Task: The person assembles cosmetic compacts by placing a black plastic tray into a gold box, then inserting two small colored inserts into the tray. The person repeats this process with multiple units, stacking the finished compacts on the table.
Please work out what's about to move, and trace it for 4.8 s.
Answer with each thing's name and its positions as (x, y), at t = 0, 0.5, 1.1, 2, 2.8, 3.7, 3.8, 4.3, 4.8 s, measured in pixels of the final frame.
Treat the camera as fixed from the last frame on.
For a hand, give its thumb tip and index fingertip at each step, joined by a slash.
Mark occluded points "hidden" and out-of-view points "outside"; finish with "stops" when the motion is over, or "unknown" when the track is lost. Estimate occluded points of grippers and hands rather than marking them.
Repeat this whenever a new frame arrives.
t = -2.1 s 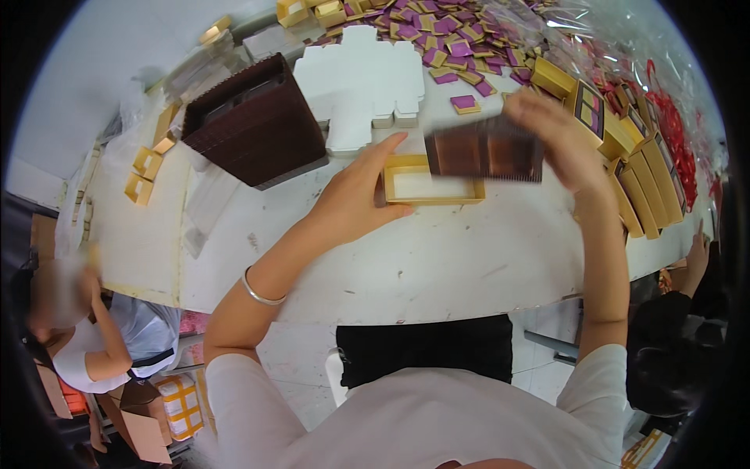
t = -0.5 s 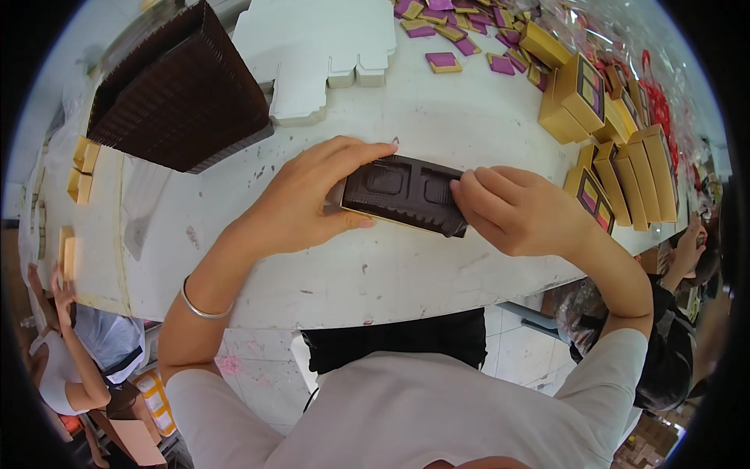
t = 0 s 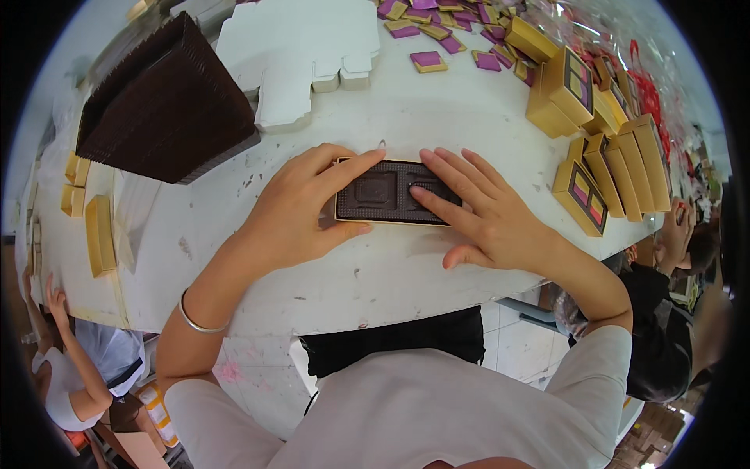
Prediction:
gold box: (398, 192) (407, 192) (398, 194) (408, 191) (414, 193) (420, 193) (421, 196) (412, 205) (595, 191)
black plastic tray: (398, 191) (407, 189) (395, 193) (409, 189) (415, 193) (421, 191) (422, 194) (416, 202) (597, 190)
purple and gold insert: (428, 61) (424, 61) (394, 191) (376, 195) (381, 209) (391, 199) (392, 203) (382, 208) (587, 180)
pink and gold insert: hidden hidden hidden hidden hidden (457, 189) (443, 191) (429, 198) (599, 205)
left hand: (362, 233)/(376, 159) (367, 233)/(374, 147) (374, 233)/(375, 142) (361, 236)/(364, 156) (367, 255)/(371, 174) (382, 238)/(388, 163) (378, 240)/(387, 165) (364, 244)/(372, 168) (399, 305)/(420, 259)
right hand: (441, 228)/(423, 193) (425, 66)/(424, 56) (397, 179)/(396, 170) (496, 46)/(493, 42) outside (465, 210)/(464, 187) (453, 213)/(450, 192) (434, 226)/(446, 203) (590, 235)/(606, 213)

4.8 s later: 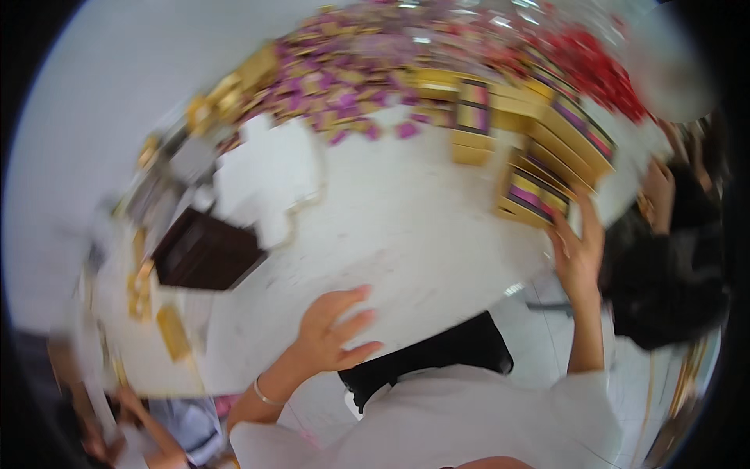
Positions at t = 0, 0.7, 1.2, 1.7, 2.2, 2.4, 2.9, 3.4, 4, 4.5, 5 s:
purple and gold insert: (526, 190) hidden hidden hidden hidden hidden hidden hidden hidden hidden (506, 197)
pink and gold insert: (553, 204) hidden hidden hidden hidden hidden hidden hidden hidden hidden (533, 222)
gold box: (263, 63) (263, 63) (286, 59) (241, 64) (232, 69) (183, 81) (135, 252) stops
gold box: (247, 75) (247, 75) (247, 75) (247, 75) (247, 75) (247, 75) (215, 110) (195, 185) (180, 192) stops
gold box: (233, 106) (233, 106) (233, 106) (233, 106) (233, 106) (233, 106) (217, 150) (202, 208) (206, 197) stops
gold box: (202, 114) (202, 114) (202, 114) (202, 114) (202, 114) (202, 114) (202, 114) (202, 114) (219, 111) (198, 166) (357, 229)
left hand: (375, 342)/(367, 311) (139, 226)/(151, 215) (111, 235)/(126, 212) (115, 230)/(130, 212) (101, 250)/(110, 228) (104, 243)/(114, 224) (150, 221)/(150, 219) (146, 214)/(153, 209) (191, 230)/(183, 204) (119, 226)/(115, 218) (129, 390)/(105, 346)
right hand: (557, 234)/(560, 209) (280, 106)/(284, 78) (263, 52)/(286, 51) (227, 82)/(243, 77) (237, 75)/(244, 74) (213, 103)/(214, 100) (232, 125)/(229, 112) (196, 136)/(197, 135) (238, 107)/(229, 109) (200, 132)/(195, 136) (386, 249)/(363, 246)

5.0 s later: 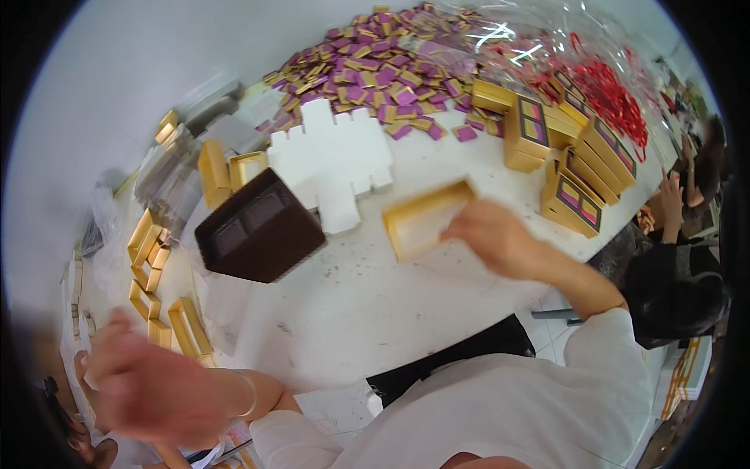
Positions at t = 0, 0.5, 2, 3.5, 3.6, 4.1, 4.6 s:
gold box: (430, 219) (437, 271) (441, 279) (448, 254) (448, 255) (442, 254) (439, 254)
black plastic tray: hidden (240, 211) (452, 268) (447, 253) (447, 254) (441, 253) (438, 253)
left hand: (171, 413)/(133, 346) (245, 248)/(222, 228) (430, 314)/(403, 254) (433, 287)/(440, 235) (431, 286)/(439, 236) (426, 285)/(435, 239) (431, 290)/(426, 240)
right hand: (461, 237)/(444, 233) (460, 295)/(454, 291) (487, 271)/(470, 248) (486, 271)/(463, 248) (490, 271)/(468, 248) (486, 263)/(468, 250) (462, 170)/(456, 147)

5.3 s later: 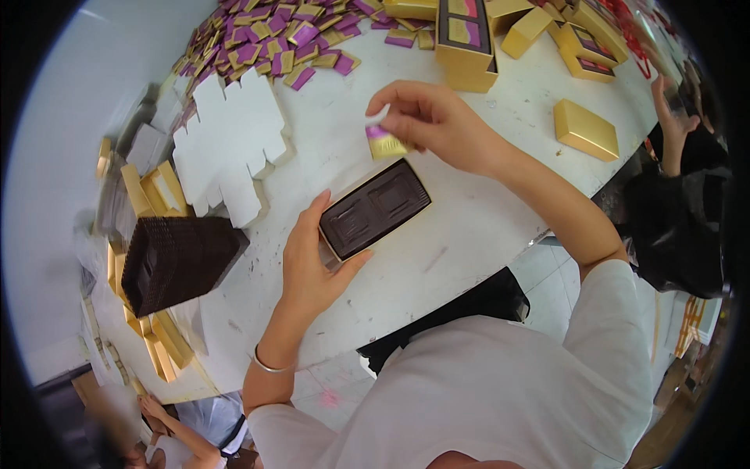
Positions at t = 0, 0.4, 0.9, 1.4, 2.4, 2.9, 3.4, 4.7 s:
gold box: (375, 210) (368, 220) (381, 201) (376, 202) (365, 224) (405, 208) (447, 189) (447, 192)
black plastic tray: (375, 209) (366, 219) (379, 200) (375, 201) (364, 223) (408, 207) (448, 188) (447, 190)
purple and gold insert: (386, 141) (355, 200) (361, 223) (361, 218) (350, 232) (394, 216) (427, 197) (430, 201)
pink and gold insert: hidden hidden hidden hidden hidden (553, 19) (476, 185) (469, 180)
left hand: (365, 251)/(323, 190) (374, 249)/(322, 186) (378, 244)/(327, 181) (375, 244)/(324, 180) (358, 264)/(308, 206) (396, 251)/(361, 186) (428, 230)/(413, 159) (431, 231)/(415, 163)
right hand: (383, 125)/(372, 118) (363, 190)/(341, 186) (401, 237)/(372, 226) (363, 235)/(367, 224) outside (554, 10)/outside (501, 189)/(491, 188) (479, 192)/(475, 179)

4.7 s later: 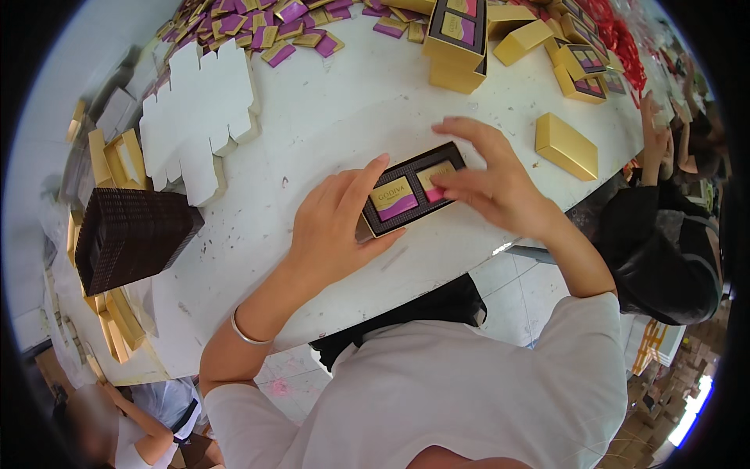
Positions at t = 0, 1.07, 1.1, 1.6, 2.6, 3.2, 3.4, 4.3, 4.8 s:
gold box: (412, 190) (519, 93) stops
black plastic tray: (412, 189) (523, 91) (522, 91) stops
purple and gold insert: (394, 198) hidden hidden hidden hidden (523, 102) stops
pink and gold insert: (437, 181) (521, 74) (517, 72) hidden hidden (513, 70) stops
gold box: (124, 319) (124, 319) (124, 319) (124, 319) (320, 220) (391, 189) (392, 201) (381, 204) (387, 199)
black plastic tray: hidden hidden hidden (137, 180) (140, 101) (388, 185) (392, 204) (380, 204) (394, 194)
left hand: (391, 229)/(382, 157) (252, 359)/(210, 316) (200, 373)/(165, 336) (115, 315)/(99, 319) (300, 271)/(274, 210) (361, 226)/(352, 156) (364, 231)/(355, 167) (359, 240)/(366, 179) (368, 237)/(353, 163)
right hand: (447, 195)/(444, 180) (531, 109)/(531, 90) (526, 121)/(525, 103) (425, 178)/(406, 174) (81, 150)/(124, 125) (406, 164)/(389, 152) (410, 177)/(394, 168) (449, 220)/(426, 189) (368, 123)/(344, 84)

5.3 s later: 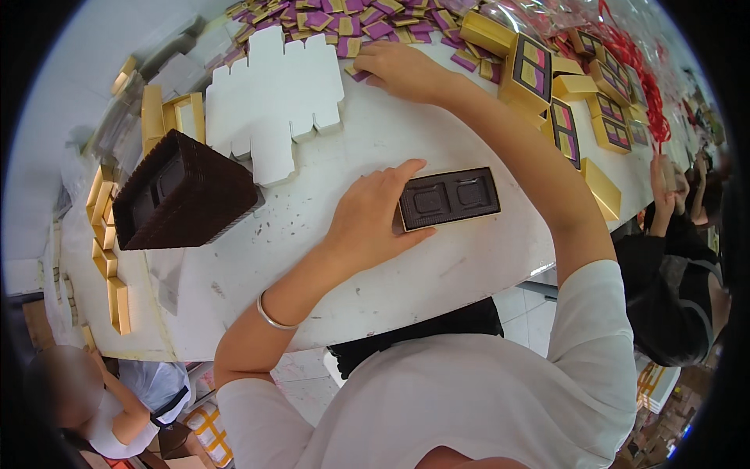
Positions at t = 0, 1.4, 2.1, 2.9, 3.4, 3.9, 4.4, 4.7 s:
gold box: (449, 199) (438, 202) (430, 209) (446, 203) (448, 203) (475, 217) (574, 133) (567, 155)
black plastic tray: (449, 198) (424, 209) (407, 226) (431, 207) (438, 206) (459, 221) (577, 131) hidden
purple and gold insert: (359, 72) (418, 203) (410, 207) (429, 209) (431, 209) (456, 217) hidden hidden
pink and gold insert: hidden hidden hidden (480, 188) (467, 193) (494, 213) hidden hidden
left hand: (422, 231)/(418, 163) (415, 236)/(401, 168) (406, 241)/(399, 174) (424, 238)/(426, 173) (428, 240)/(431, 166) (433, 253)/(434, 179) (406, 270)/(395, 225) (100, 268)/(90, 262)
right hand: (371, 79)/(360, 69) (585, 29)/(582, 23) (564, 40)/(565, 37) (487, 194)/(484, 174) (477, 212)/(478, 196) (501, 237)/(509, 205) (600, 153)/(611, 135) (546, 167)/(546, 139)

